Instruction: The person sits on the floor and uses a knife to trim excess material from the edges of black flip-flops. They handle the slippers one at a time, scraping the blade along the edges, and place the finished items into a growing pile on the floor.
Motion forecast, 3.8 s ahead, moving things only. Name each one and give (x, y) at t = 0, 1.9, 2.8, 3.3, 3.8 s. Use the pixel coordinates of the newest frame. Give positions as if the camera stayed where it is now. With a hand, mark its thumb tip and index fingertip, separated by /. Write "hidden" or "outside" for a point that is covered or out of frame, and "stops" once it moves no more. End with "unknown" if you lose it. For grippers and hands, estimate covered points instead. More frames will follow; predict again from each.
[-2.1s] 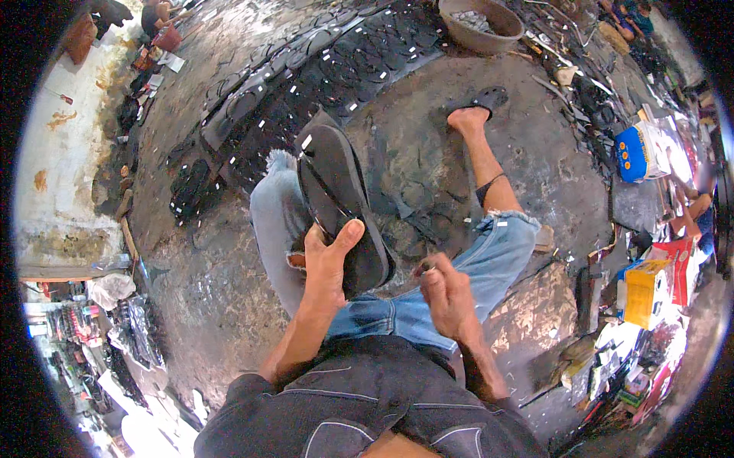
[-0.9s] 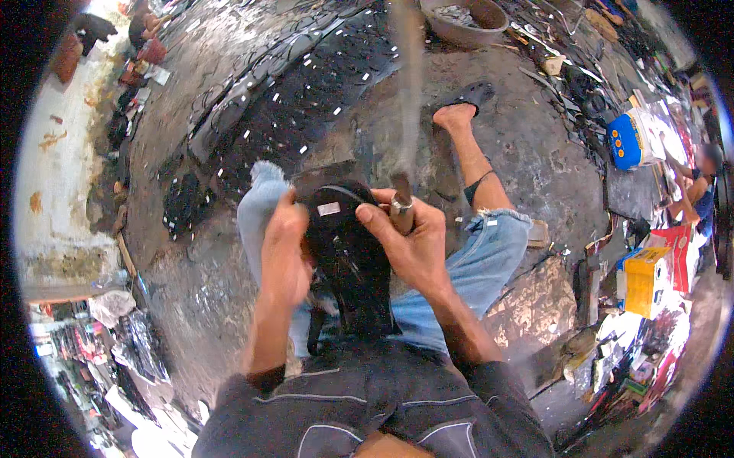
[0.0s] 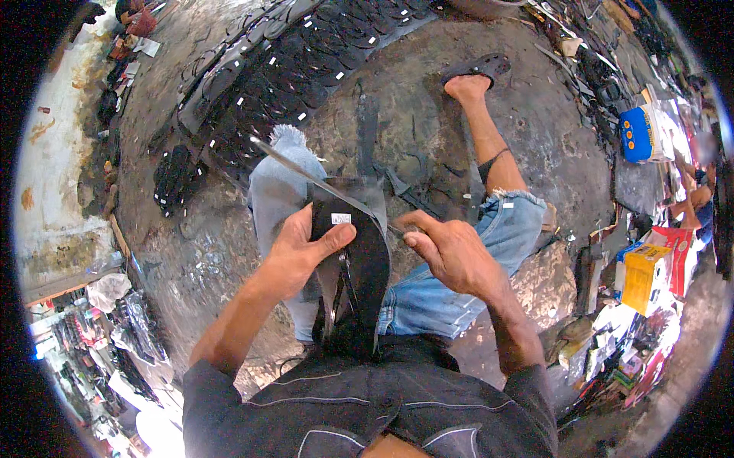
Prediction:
long knife: (342, 197) (350, 220) (414, 116) (374, 228) (420, 181)
black flip-flop: (350, 269) (335, 226) (328, 255) (328, 283) (326, 240)
left hand: (351, 232)/(349, 221) (349, 264)/(343, 236) (317, 189)/(326, 179) (325, 218)/(330, 209) (330, 207)/(344, 181)
right hand: (409, 239)/(409, 222) (408, 274)/(416, 269) (409, 230)/(404, 209) (420, 271)/(426, 261) (403, 182)/(386, 138)

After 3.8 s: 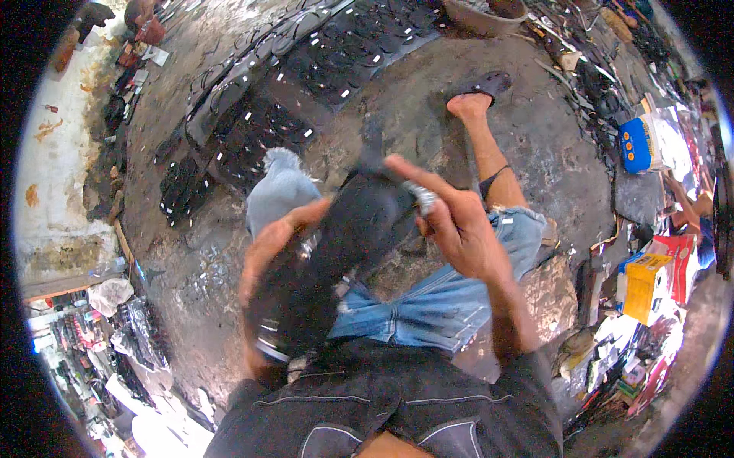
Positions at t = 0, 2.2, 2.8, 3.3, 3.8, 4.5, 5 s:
long knife: (422, 199) (416, 166) (440, 75) (429, 71) (610, 171) (518, 261) (533, 269)
long sheet of black flip-flops: (315, 82) (315, 82) (278, 124) (312, 115) (451, 72) (477, 111) (473, 113)
left hand: (336, 223)/(350, 199) (259, 208)/(258, 208) (173, 255)/(172, 252) (209, 205)/(202, 174) (297, 100)/(283, 81) (372, 99)/(346, 83) (391, 92)/(353, 73)
right hand: (406, 200)/(390, 158) (407, 136)/(407, 140) (410, 73)/(414, 80) (386, 95)/(396, 93) (588, 171)/(583, 179) (515, 283)/(512, 286) (523, 282)/(520, 285)

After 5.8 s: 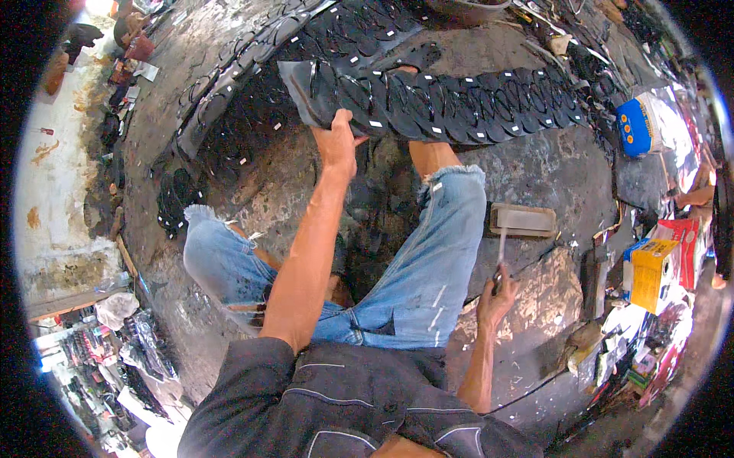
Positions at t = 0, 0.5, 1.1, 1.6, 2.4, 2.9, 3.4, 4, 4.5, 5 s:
long knife: (501, 252) (378, 175) (336, 193) (304, 136) (346, 83) (389, 149) (334, 254) (303, 120) (399, 242) (318, 198)
long sheet of black flip-flops: (442, 105) (425, 126) (414, 128) (418, 127) (448, 126) stops
black flip-flop: (323, 97) (296, 158) (299, 161) (298, 162) (284, 185) (273, 290) (280, 296) (254, 242) (288, 176) (306, 244)
black flip-flop: hidden (337, 147) (343, 144) (343, 147) (348, 165) (351, 176) stops
black flip-flop: hidden (384, 138) (387, 134) (385, 138) (383, 148) (382, 155) stops
left hand: (350, 108)/(336, 101) (298, 173)/(312, 193) (306, 178)/(313, 202) (302, 185)/(311, 199) (317, 263)/(311, 253) (248, 231)/(261, 215) (261, 251)/(269, 236) (229, 212)/(262, 186) (287, 175)/(293, 158) (332, 258)/(331, 243)
right hand: (501, 275)/(513, 259) (376, 236)/(374, 234) (343, 220)/(351, 235) (320, 207)/(330, 200) (317, 123)/(308, 122) (385, 246)/(384, 224) (372, 299)/(385, 294) (345, 191)/(328, 158) (417, 294)/(413, 285) (386, 278)/(381, 257)

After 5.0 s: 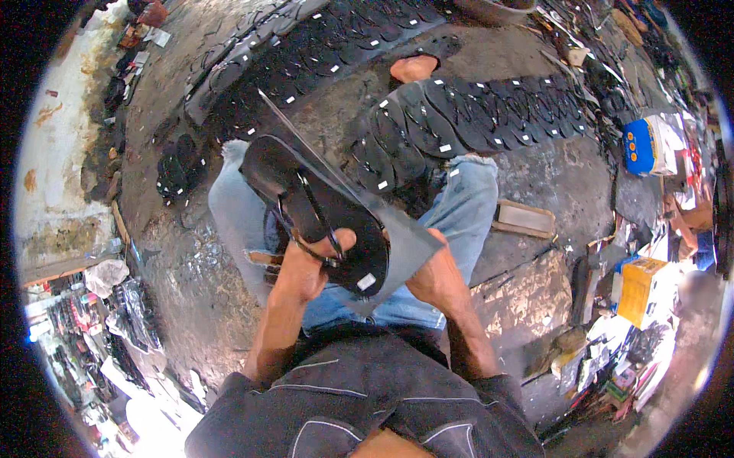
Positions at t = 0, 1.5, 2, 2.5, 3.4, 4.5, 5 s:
long knife: (333, 172) (358, 129) (348, 229) (478, 128) (353, 205) (383, 158) (368, 129)
long sheet of black flip-flops: (476, 118) (476, 118) (476, 118) (476, 118) (476, 118) (447, 94) (446, 95)
black flip-flop: (319, 215) (300, 262) (297, 281) (228, 83) (311, 202) hidden hidden
black flip-flop: (369, 155) (369, 155) (369, 155) (369, 155) (369, 155) (348, 87) (352, 86)
black flip-flop: (398, 137) (398, 137) (398, 137) (398, 137) (398, 137) (386, 93) (386, 95)
left hand: (344, 231)/(343, 217) (284, 196)/(300, 195) (294, 223)/(305, 220) (269, 156)/(253, 124) (352, 245)/(343, 213) (358, 106)/(348, 110) (355, 110)/(342, 109)
right hand: (392, 257)/(390, 236) (346, 221)/(350, 205) (401, 267)/(407, 261) (467, 172)/(444, 176) (409, 249)/(413, 250) (381, 188)/(386, 200) (369, 147)/(376, 158)

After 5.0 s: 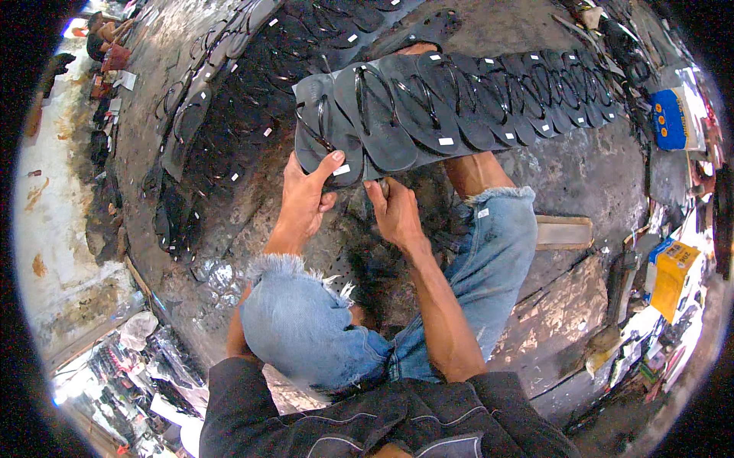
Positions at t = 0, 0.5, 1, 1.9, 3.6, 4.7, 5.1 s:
long knife: (365, 158) (333, 110) (300, 104) (359, 320) (378, 304) (239, 212) (312, 243)
long sheet of black flip-flops: (459, 105) (463, 105) (485, 111) stops
black flip-flop: (326, 129) (321, 130) (182, 158) (307, 354) (260, 280) (285, 314) (289, 333)
black flip-flop: (378, 117) (375, 119) (385, 132) stops
left hand: (340, 153)/(325, 149) (332, 154)/(323, 149) (206, 215)/(185, 184) (237, 335)/(268, 317) (263, 327)/(276, 305) (328, 379)/(310, 333) (222, 327)/(230, 307)
right hand: (370, 184)/(381, 192) (352, 166)/(355, 140) (287, 111)/(293, 135) (409, 371)/(416, 360) (419, 356)/(431, 341) (248, 254)/(265, 247) (343, 339)/(343, 318)

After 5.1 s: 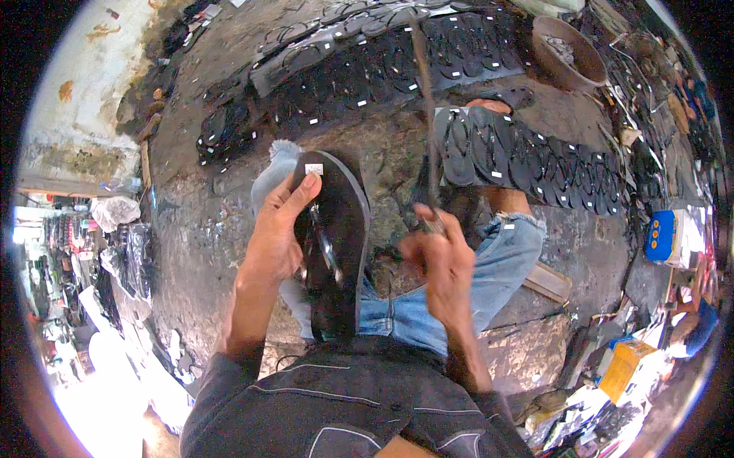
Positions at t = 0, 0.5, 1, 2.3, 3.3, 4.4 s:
long knife: (432, 160) (373, 254) (321, 150) (531, 197) (437, 182) hidden
long sheet of black flip-flops: (533, 164) (533, 164) (533, 164) (533, 164) (518, 148) (524, 161)
black flip-flop: (333, 244) (333, 278) (350, 263) (270, 107) hidden hidden
black flip-flop: (456, 147) (456, 147) (456, 147) (456, 147) (430, 126) (427, 130)
left hand: (314, 187)/(326, 180) (325, 221)/(332, 210) (334, 213)/(338, 197) (298, 136)/(306, 123) (430, 133)/(420, 144) (443, 137)/(442, 148)
right hand: (419, 236)/(410, 231) (409, 308)/(416, 302) (379, 173)/(379, 197) (517, 227)/(493, 231) (437, 202)/(434, 218) (436, 147)/(444, 159)

